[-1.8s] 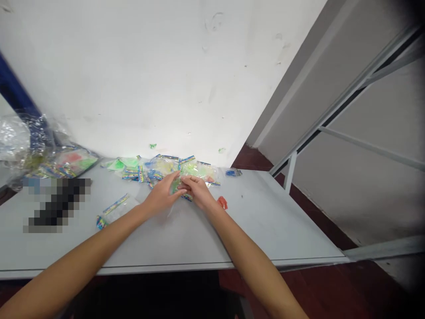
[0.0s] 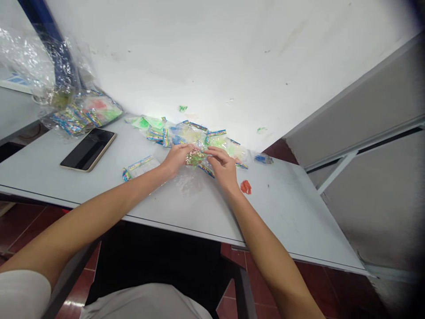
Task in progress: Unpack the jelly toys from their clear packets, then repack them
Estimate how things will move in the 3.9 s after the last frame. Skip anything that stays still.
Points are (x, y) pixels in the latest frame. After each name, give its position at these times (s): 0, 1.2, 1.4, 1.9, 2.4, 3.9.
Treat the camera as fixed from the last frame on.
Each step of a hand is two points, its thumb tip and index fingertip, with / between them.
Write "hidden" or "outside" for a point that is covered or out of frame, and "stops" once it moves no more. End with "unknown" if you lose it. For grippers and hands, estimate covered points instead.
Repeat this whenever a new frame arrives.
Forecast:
green jelly toy: (195, 159) (193, 159) (192, 157) (190, 159) (190, 157) (264, 198)
clear plastic wrapper: (191, 173) (190, 173) (188, 173) (184, 174) (183, 174) (191, 192)
left hand: (196, 145)/(200, 150) (192, 146)/(197, 152) (189, 147)/(194, 150) (187, 145)/(193, 150) (184, 142)/(191, 146) (202, 191)/(193, 190)
right hand: (209, 157)/(204, 153) (201, 158)/(199, 156) (200, 160)/(197, 158) (198, 162)/(193, 159) (202, 158)/(201, 156) (270, 190)/(265, 189)

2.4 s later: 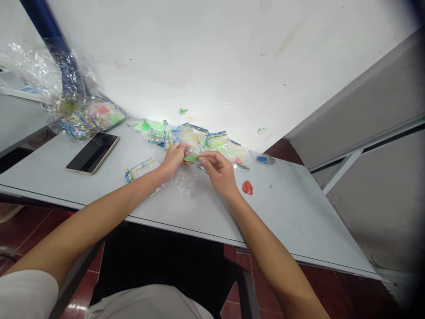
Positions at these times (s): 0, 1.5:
green jelly toy: (191, 159) (266, 198)
clear plastic wrapper: (184, 175) (192, 193)
left hand: (185, 144)/(191, 148) (203, 192)/(194, 191)
right hand: (202, 160)/(201, 158) (271, 190)/(266, 190)

